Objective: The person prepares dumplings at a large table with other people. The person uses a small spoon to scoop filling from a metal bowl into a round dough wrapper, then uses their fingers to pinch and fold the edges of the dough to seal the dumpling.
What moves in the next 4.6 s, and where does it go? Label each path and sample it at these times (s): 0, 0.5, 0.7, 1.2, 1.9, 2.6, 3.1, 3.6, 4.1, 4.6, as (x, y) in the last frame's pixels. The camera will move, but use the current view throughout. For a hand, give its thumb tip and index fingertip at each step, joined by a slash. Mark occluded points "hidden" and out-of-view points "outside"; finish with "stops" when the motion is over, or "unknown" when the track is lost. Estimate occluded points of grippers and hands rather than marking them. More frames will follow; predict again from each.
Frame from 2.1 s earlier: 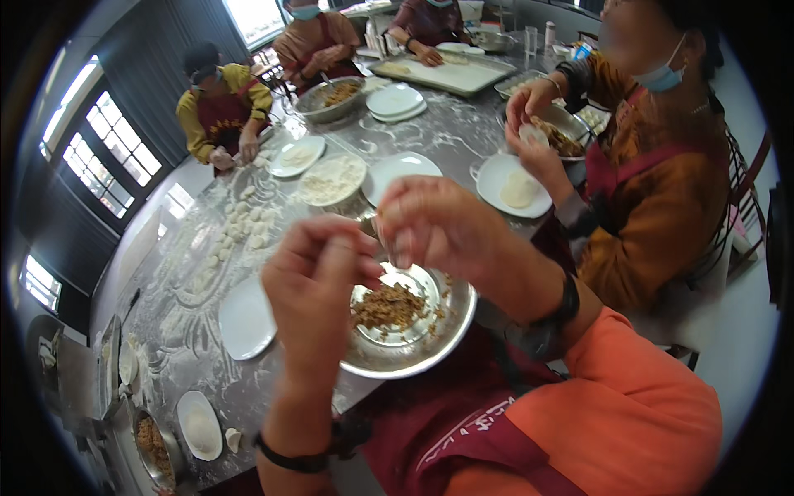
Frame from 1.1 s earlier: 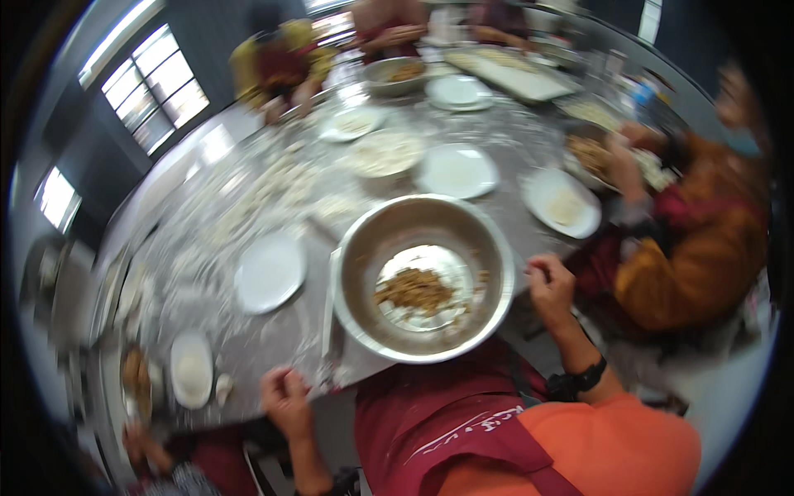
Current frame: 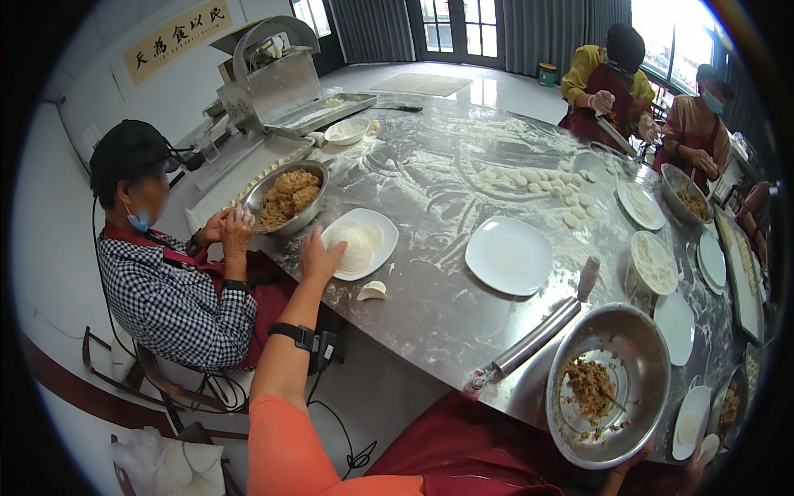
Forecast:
round dough wrapper: (351, 246) (358, 239) (354, 252) (354, 255) (328, 250) (441, 313) (453, 297) (486, 326) (537, 372) (508, 360)
small flat metal spoon: (613, 402) (613, 402) (613, 402) (613, 402) (613, 402) (613, 402) (613, 402) (613, 402) (613, 402) (595, 359)
left hand: (318, 231)/(302, 216) (332, 233)/(327, 223) (314, 249)/(312, 244) (319, 231)/(317, 228) (298, 202)/(299, 203) (402, 252)/(415, 244) (402, 231)/(418, 225) (412, 248)/(427, 227) (495, 344)/(504, 315) (497, 331)/(510, 328)
right hand: (620, 410)/(627, 407) (619, 411)/(622, 412) (616, 412)/(619, 414) (619, 417)/(621, 423) (618, 418)/(620, 423) (671, 402)/(677, 395) (708, 401)/(715, 388) (712, 449)/(717, 441) (599, 396)/(607, 379) (601, 343)/(600, 343)

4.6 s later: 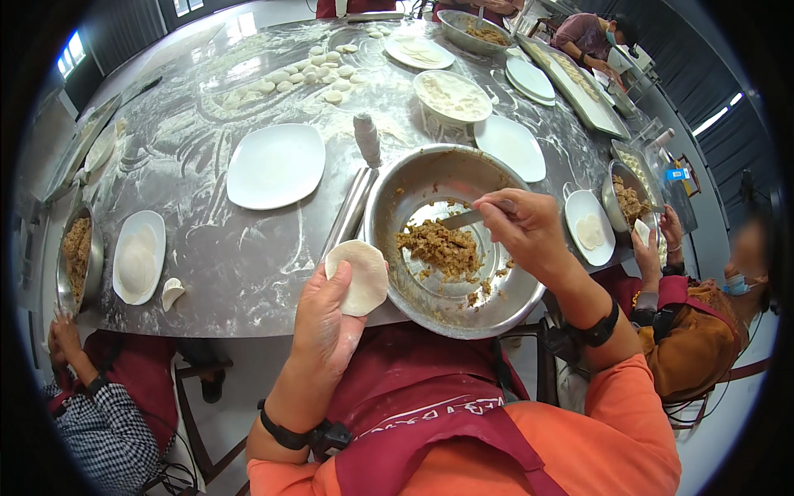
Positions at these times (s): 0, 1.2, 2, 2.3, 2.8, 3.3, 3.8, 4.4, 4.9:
round dough wrapper: (356, 277) (388, 260) (385, 254) (372, 262) (368, 260) (364, 257) (329, 263) (341, 261) (358, 254)
small flat metal spoon: (466, 218) (485, 225) (406, 290) (388, 292) (393, 299) (413, 301) (410, 288) (421, 278) (383, 304)
left hand: (322, 249)/(337, 235) (337, 216)/(362, 211) (313, 210)/(364, 203) (295, 220)/(348, 208) unknown
right hand: (462, 196)/(460, 196) (488, 201)/(470, 205) (407, 318)/(408, 312) (390, 322)/(389, 318) (394, 328)/(399, 325) (423, 317)/(420, 309) (404, 287)/(399, 280) (440, 243)/(425, 248) (387, 328)/(388, 326)

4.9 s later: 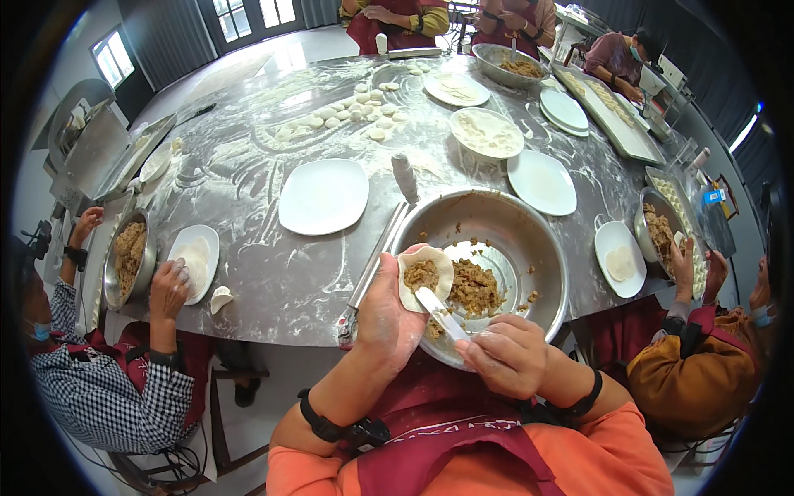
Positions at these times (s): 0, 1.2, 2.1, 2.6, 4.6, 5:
round dough wrapper: (423, 277) (430, 283) (466, 323) (470, 321) (465, 316) (463, 308)
small flat metal spoon: (443, 316) (525, 291) hidden hidden (517, 281) hidden
left hand: (359, 241)/(403, 232) (365, 237)/(412, 231) (467, 334)/(460, 282) (466, 323)/(460, 286) (467, 313)/(465, 282) (456, 305)/(451, 275)
right hand: (444, 338)/(446, 335) (507, 295)/(510, 282) (488, 308)/(512, 272) (472, 317)/(475, 296) (471, 304)/(483, 295) (467, 299)/(473, 281)

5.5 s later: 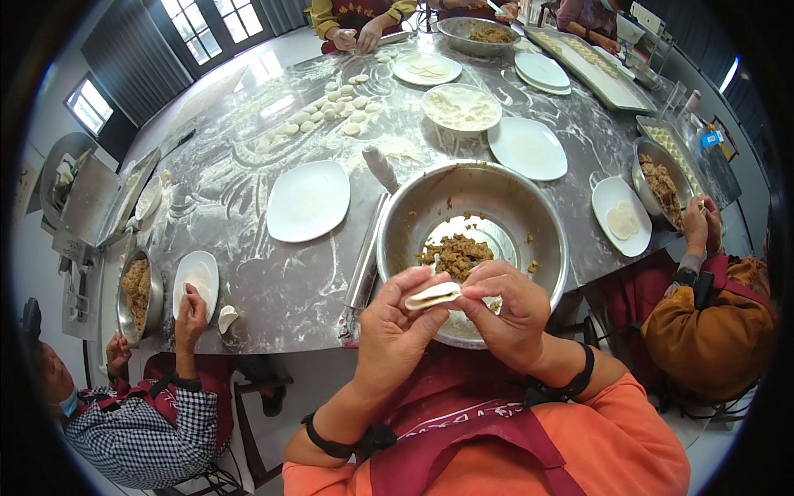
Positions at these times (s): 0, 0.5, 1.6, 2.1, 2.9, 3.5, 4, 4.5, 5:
round dough wrapper: (432, 295) (439, 307) (427, 308) (399, 325) (380, 333) (350, 343) (353, 350) (386, 343) (426, 328)
left hand: (427, 300)/(417, 262) (420, 307)/(419, 266) (422, 324)/(401, 268) (401, 332)/(374, 273) (368, 337)/(369, 296) (350, 344)/(344, 304) (362, 346)/(342, 298) (393, 332)/(372, 282) (430, 308)/(414, 258)
right hand: (436, 292)/(445, 284) (430, 297)/(433, 286) (413, 306)/(417, 297) (384, 331)/(378, 326) (353, 340)/(342, 321) (325, 366)/(305, 354) (331, 372)/(307, 352) (357, 356)/(343, 333) (401, 331)/(386, 288)

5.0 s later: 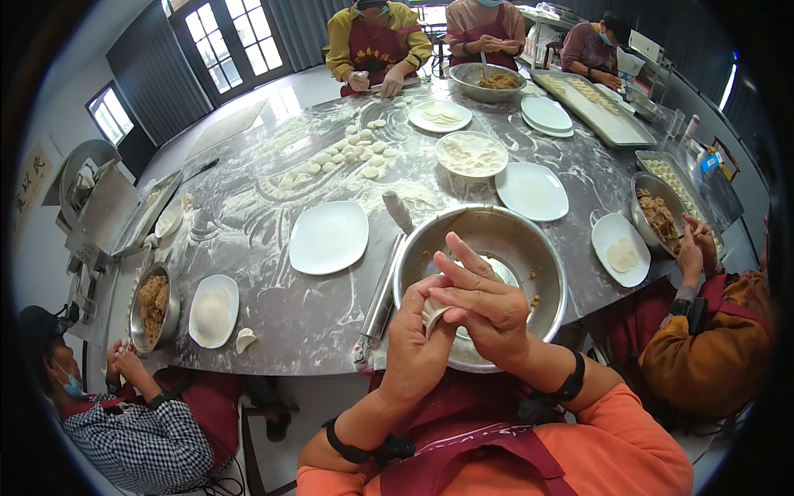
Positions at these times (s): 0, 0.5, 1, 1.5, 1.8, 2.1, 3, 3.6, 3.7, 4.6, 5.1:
round dough wrapper: (437, 314) (463, 310) (388, 347) (343, 347) (349, 340) (353, 334) (367, 316) (356, 330) (354, 333) (228, 327) (227, 311)
left hand: (440, 301)/(428, 265) (434, 298)/(440, 263) (363, 282)/(421, 275) (351, 282)/(399, 287) (351, 278)/(407, 281) (354, 276)/(410, 281) (356, 277)/(407, 280) (354, 283)/(401, 283) (350, 285)/(400, 284) (241, 326)/(234, 311) (237, 320)/(226, 307)
right hand: (419, 314)/(410, 280) (441, 295)/(431, 271) (412, 317)/(401, 297) (392, 335)/(375, 324) (390, 345)/(379, 331) (392, 341)/(388, 332) (392, 319)/(378, 298) (391, 322)/(382, 305) (391, 320)/(384, 303) (360, 319)/(353, 302) (355, 288)/(348, 274)

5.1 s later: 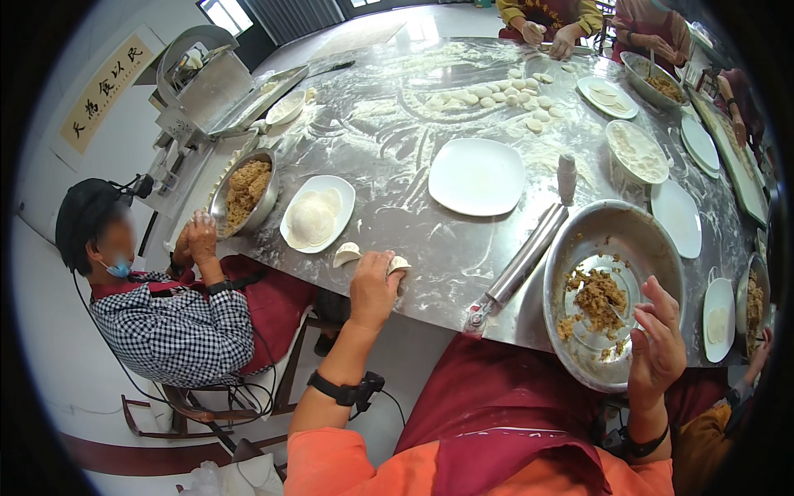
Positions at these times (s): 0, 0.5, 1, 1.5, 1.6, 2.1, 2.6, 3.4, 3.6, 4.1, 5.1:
round dough wrapper: (398, 264) (383, 228) (379, 242) (372, 263) stops
small flat metal spoon: (617, 315) (617, 315) (617, 315) (617, 315) (617, 315) (617, 315) (617, 315) (572, 334) (577, 357) (585, 338) (585, 338)
round dough wrapper: (313, 217) (313, 217) (313, 217) (313, 217) (313, 217) (327, 216) (277, 228) (272, 185) (318, 223) (490, 300) (510, 296)
left hand: (380, 262)/(370, 242) (356, 217)/(359, 206) (399, 247)/(413, 233) (278, 228)/(277, 208) (275, 220)/(277, 201) (282, 210)/(280, 205) (287, 210)/(285, 204) (276, 187)/(273, 178) (336, 221)/(333, 212) (515, 286)/(517, 271) (519, 281)/(531, 263)
right hand: (616, 321)/(620, 305) (621, 324)/(624, 310) (672, 338)/(678, 325) (688, 355)/(691, 339) (682, 350)/(685, 335) (680, 346)/(681, 330) (629, 345)/(643, 319) (584, 341)/(588, 339) (586, 363)/(589, 357) (591, 336)/(586, 326) (601, 314)/(589, 315)

